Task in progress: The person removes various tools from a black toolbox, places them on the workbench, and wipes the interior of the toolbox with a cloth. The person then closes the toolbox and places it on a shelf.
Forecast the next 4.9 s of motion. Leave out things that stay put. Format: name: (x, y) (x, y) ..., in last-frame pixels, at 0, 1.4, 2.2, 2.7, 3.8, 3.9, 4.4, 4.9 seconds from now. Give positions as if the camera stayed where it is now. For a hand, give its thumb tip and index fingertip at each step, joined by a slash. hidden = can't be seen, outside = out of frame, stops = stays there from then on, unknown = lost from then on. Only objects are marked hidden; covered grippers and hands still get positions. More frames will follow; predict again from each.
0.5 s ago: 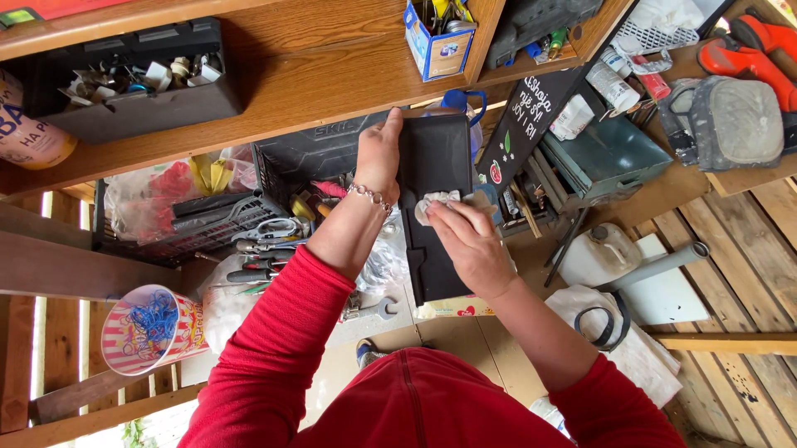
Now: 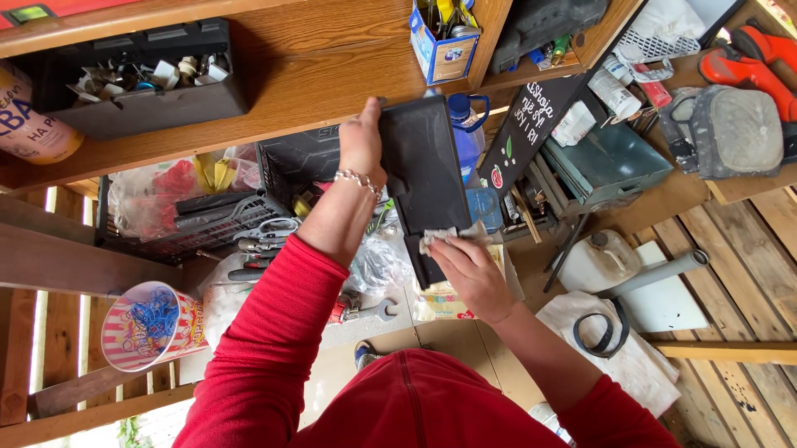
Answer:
black plastic toolbox: (426, 187) (424, 170) (358, 177) (353, 170) (395, 219) (382, 205) (387, 215) (389, 191)
white wiping cloth: (442, 239) (416, 198) (515, 221) (431, 221) (413, 182) (406, 222) (422, 152) (381, 271)
left hand: (375, 104)/(382, 122) (368, 72)/(361, 104) (280, 87)/(297, 100) (304, 95)/(317, 106) (310, 140)/(319, 150) (293, 125)/(302, 136) (308, 117)/(314, 129) (301, 89)/(308, 105)
right hand: (439, 264)/(427, 252) (421, 206)/(403, 189) (527, 228)/(530, 212) (444, 238)/(434, 221) (417, 208)/(404, 189) (413, 236)/(396, 226) (456, 150)/(436, 137) (392, 274)/(379, 280)

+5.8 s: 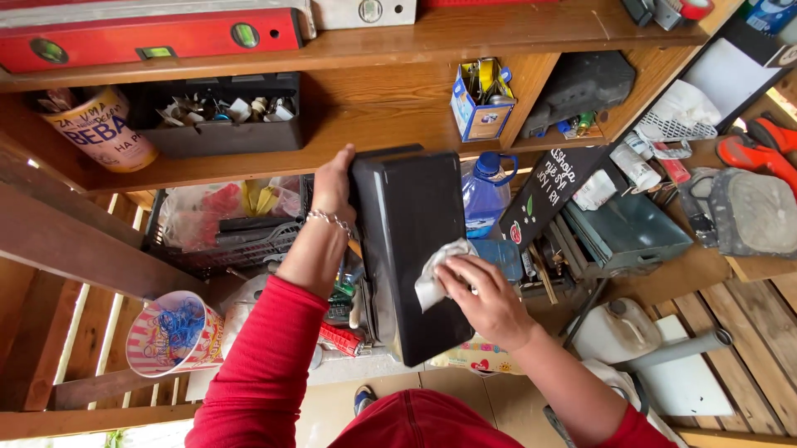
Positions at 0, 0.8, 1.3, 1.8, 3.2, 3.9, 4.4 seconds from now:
black plastic toolbox: (413, 251) (413, 246) (283, 195) (194, 405) (216, 429) (238, 390) (373, 252)
white wiping cloth: (441, 270) (454, 212) (460, 333) (433, 307) (425, 214) (402, 214) (402, 214)
left hand: (358, 142)/(360, 154) (385, 133)/(386, 147) (182, 146)/(207, 135) (105, 425)/outside outside (285, 427)/(267, 438) (401, 333)/(399, 337)
right hand: (446, 281)/(435, 265) (468, 219)/(464, 216) (474, 337)/(471, 333) (447, 300)/(451, 300) (426, 212)/(425, 205) (414, 234)/(415, 229) (485, 322)/(485, 323)

